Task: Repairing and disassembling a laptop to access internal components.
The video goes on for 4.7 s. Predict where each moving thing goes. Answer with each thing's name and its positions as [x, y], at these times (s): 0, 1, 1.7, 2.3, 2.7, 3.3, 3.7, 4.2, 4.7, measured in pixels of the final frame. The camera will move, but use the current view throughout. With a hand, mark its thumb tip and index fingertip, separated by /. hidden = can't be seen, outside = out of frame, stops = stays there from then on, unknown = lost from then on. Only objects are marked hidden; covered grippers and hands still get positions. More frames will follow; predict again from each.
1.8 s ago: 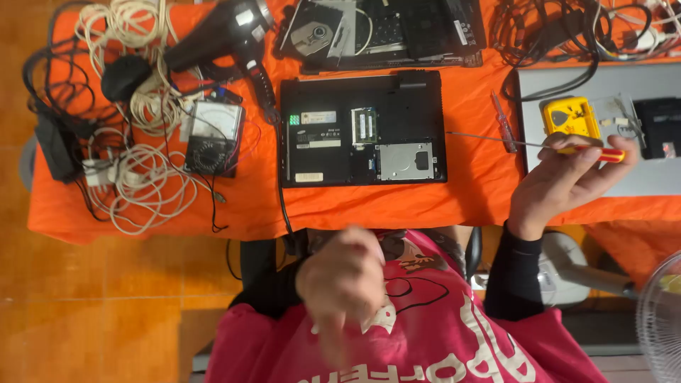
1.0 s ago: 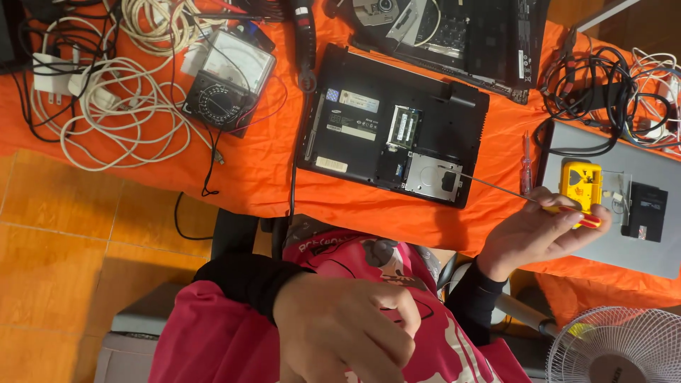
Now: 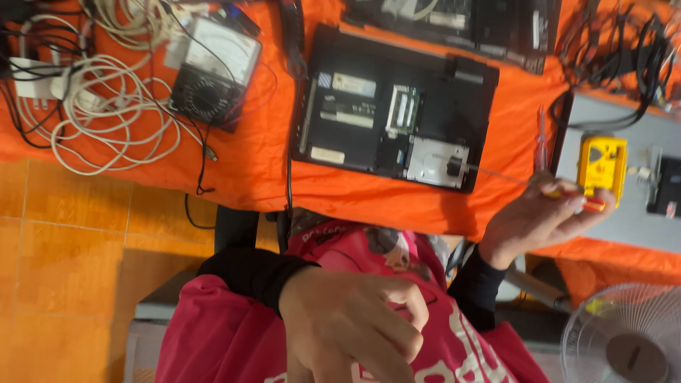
long screwdriver with red and yellow handle: [550, 194] [518, 186] [514, 183] [514, 180] stops
left hand: outside/[337, 367] outside/[336, 368] [364, 116]/[340, 104] [362, 81]/[355, 73] [361, 88]/[348, 81] [355, 80]/[353, 50] [346, 66]/[352, 35] [350, 76]/[353, 42] [361, 115]/[354, 43]
right hand: [586, 200]/[588, 195] [551, 189]/[557, 182] [543, 187]/[550, 180] [544, 185]/[550, 176] [548, 182]/[552, 173] stops

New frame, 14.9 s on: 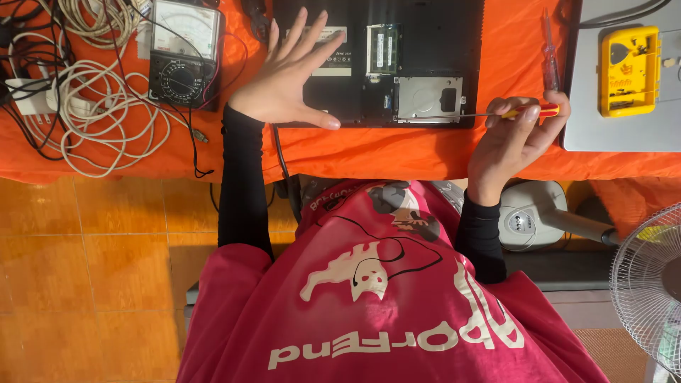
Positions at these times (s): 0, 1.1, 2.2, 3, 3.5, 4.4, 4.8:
long screwdriver with red and yellow handle: [502, 114] [503, 114] [545, 68] [546, 69] [550, 72] [548, 80] [545, 98]
right hand: [536, 108]/[543, 99] [536, 109]/[542, 100] [585, 66]/[591, 52] [586, 67]/[596, 54] [590, 72]/[596, 62] [589, 79]/[595, 67] [585, 97]/[593, 87]

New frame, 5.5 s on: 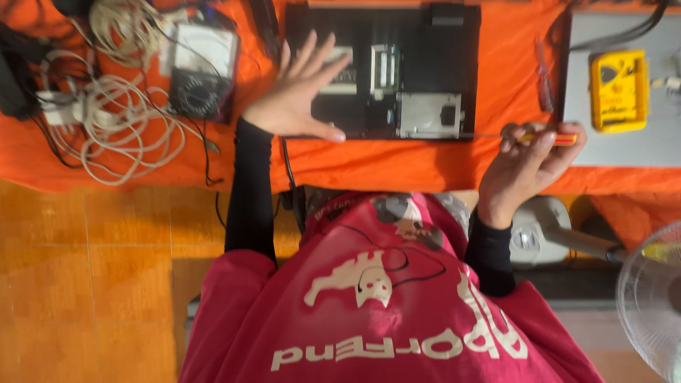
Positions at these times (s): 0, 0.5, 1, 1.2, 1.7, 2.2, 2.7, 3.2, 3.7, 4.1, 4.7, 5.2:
long screwdriver with red and yellow handle: [520, 138] [509, 138] [505, 137] [503, 139] [501, 141] [499, 143] [502, 138] [503, 133] stops
left hand: [340, 144]/[348, 56] [343, 140]/[351, 51] [340, 145]/[348, 54] [340, 146]/[348, 57] [340, 146]/[348, 60] [338, 147]/[348, 61] [341, 143]/[349, 56] [342, 140]/[349, 53] [343, 139]/[348, 51] [344, 137]/[351, 50] [347, 137]/[351, 51] [361, 59]/[346, 38]
right hand: [552, 135]/[556, 133] [539, 133]/[547, 132] [533, 134]/[540, 133] [530, 136]/[539, 134] [527, 140]/[539, 135] [524, 140]/[539, 133] [528, 134]/[540, 131] [531, 132]/[541, 127] stops

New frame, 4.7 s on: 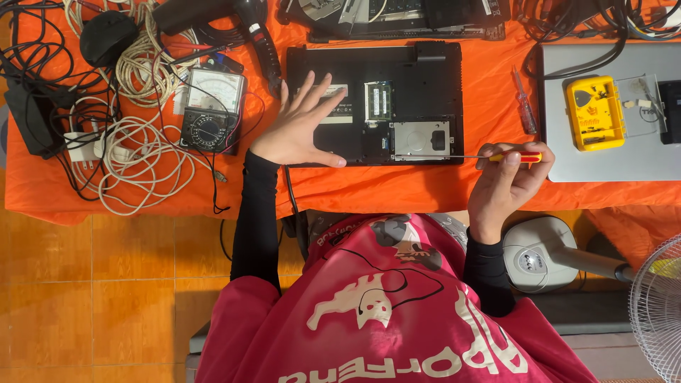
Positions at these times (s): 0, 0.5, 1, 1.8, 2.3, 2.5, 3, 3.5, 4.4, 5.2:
long screwdriver with red and yellow handle: [490, 157] [489, 157] [490, 156] [484, 156] [481, 156] [483, 156] [483, 156] [481, 161] [480, 163] [477, 166]
left hand: [343, 167]/[343, 91] [352, 98]/[338, 80] [358, 101]/[338, 75] stops
right hand: [515, 154]/[523, 151] [515, 153]/[524, 151] [515, 151]/[523, 149] [510, 152]/[517, 149] [507, 151]/[514, 149] [507, 151]/[514, 149] [508, 153]/[515, 151] [503, 158]/[515, 156] [500, 169]/[513, 160] [496, 171]/[508, 159]

